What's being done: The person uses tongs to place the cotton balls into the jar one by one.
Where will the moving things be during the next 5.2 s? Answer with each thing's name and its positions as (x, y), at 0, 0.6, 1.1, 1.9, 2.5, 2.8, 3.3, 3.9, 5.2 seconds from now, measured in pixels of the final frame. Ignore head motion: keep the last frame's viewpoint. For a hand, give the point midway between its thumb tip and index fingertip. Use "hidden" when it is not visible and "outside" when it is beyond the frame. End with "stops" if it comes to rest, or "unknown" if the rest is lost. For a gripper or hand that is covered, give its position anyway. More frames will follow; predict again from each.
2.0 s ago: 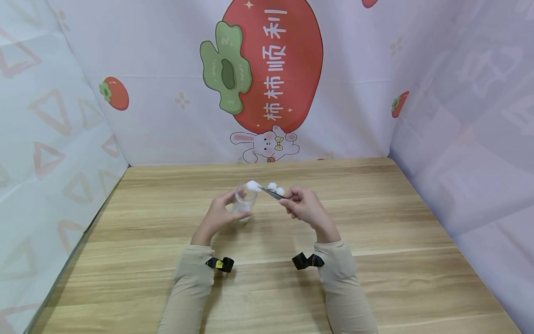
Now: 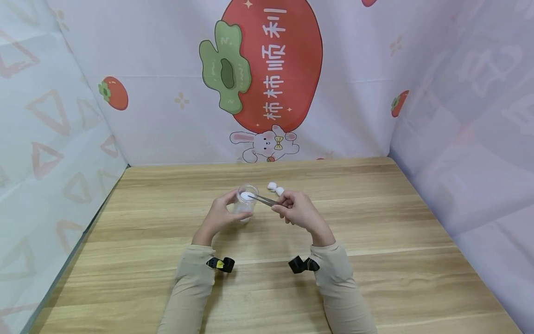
metal tweezers: (266, 200) (266, 198) (267, 197) (273, 193) (277, 193) (280, 193) (283, 192) (286, 191) (290, 195)
right hand: (275, 210) (275, 209) (277, 208) (283, 204) (285, 202) (287, 202) (289, 201) (293, 200) (297, 204)

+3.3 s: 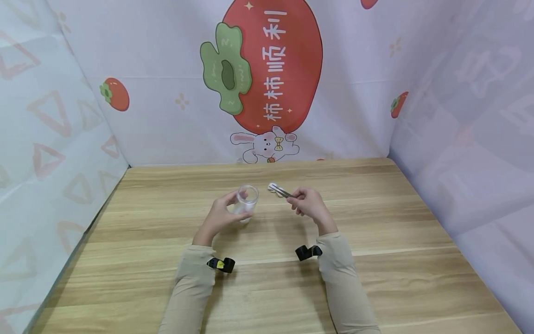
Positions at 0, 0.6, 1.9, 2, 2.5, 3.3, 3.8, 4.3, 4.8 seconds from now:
metal tweezers: (283, 192) (287, 192) (290, 195) (290, 195) (292, 196) stops

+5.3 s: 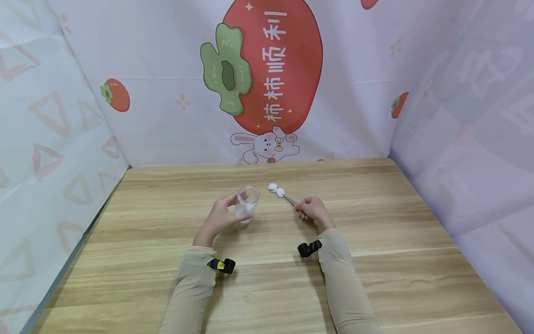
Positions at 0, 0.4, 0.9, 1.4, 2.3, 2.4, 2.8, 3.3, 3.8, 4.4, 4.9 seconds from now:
white cotton ball: (280, 192) (281, 192) (282, 192) (284, 192) (284, 190) (284, 189) (284, 187) (283, 186) (282, 184) stops

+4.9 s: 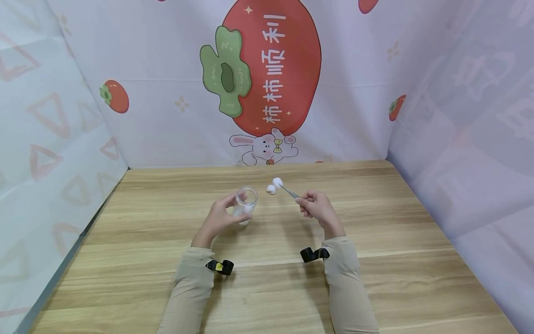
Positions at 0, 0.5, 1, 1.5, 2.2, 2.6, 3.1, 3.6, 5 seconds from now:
metal tweezers: (292, 193) (292, 192) (290, 192) (288, 192) (284, 194) (280, 197) (276, 198) (274, 200) (269, 203)
white cotton ball: (278, 182) (277, 181) (274, 180) (272, 181) (267, 184) (261, 187) (258, 189) (256, 191) (249, 195)
right hand: (298, 203) (298, 202) (296, 202) (295, 202) (293, 205) (288, 206) (285, 208) (283, 210) (278, 212)

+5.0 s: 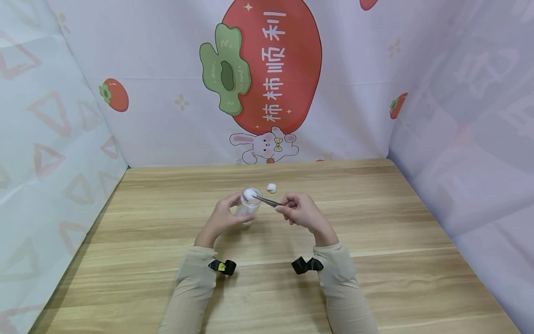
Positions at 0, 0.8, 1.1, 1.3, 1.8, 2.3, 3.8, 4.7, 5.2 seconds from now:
metal tweezers: (270, 202) (271, 197) (276, 195) (278, 194) (282, 195) stops
right hand: (278, 211) (280, 207) (285, 205) (287, 205) (290, 205) stops

